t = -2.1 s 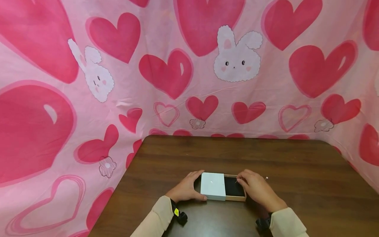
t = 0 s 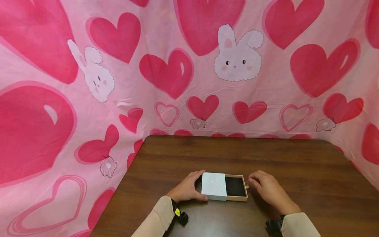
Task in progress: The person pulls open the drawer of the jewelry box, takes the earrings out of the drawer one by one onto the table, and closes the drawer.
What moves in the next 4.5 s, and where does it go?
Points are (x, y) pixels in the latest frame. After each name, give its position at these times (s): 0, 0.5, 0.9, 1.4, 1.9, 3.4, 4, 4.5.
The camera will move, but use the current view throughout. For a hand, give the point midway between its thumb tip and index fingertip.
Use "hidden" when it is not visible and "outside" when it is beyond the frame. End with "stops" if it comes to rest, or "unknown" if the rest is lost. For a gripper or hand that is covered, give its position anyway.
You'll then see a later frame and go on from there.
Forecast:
right hand: (250, 182) (253, 182) (256, 182) (259, 182) (263, 182) (274, 184) stops

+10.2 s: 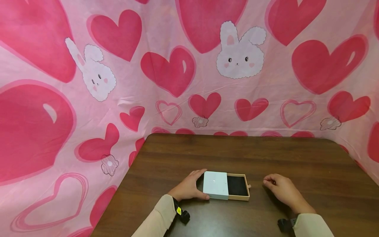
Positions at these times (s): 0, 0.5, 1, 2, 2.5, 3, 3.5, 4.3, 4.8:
right hand: (265, 184) (262, 184) (259, 184) (254, 187) (252, 187) (250, 186) (250, 189) stops

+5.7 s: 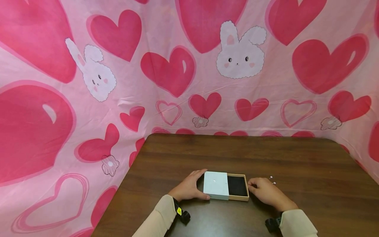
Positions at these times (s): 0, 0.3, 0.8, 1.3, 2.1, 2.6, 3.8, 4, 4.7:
right hand: (249, 191) (248, 191) (248, 190) (247, 190) (245, 190) (243, 190) stops

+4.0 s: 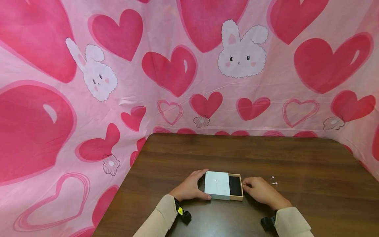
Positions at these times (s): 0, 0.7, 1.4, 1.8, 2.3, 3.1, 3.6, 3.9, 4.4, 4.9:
left hand: (210, 184) (210, 184) (210, 185) (210, 185) (210, 184) (209, 185) (208, 186) (205, 186) (201, 184) (209, 187)
right hand: (243, 190) (242, 190) (242, 191) (242, 191) (242, 191) (246, 190) (250, 191) (254, 193) (258, 192) (245, 190)

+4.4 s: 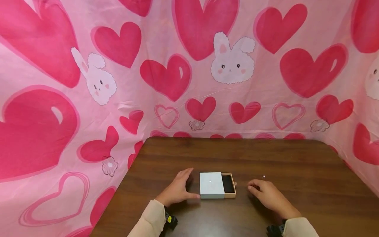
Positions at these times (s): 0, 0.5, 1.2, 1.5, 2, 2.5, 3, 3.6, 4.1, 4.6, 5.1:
right hand: (249, 190) (237, 188) (235, 188) (233, 189) (233, 189) (231, 189) (230, 189) (227, 188) (225, 189) stops

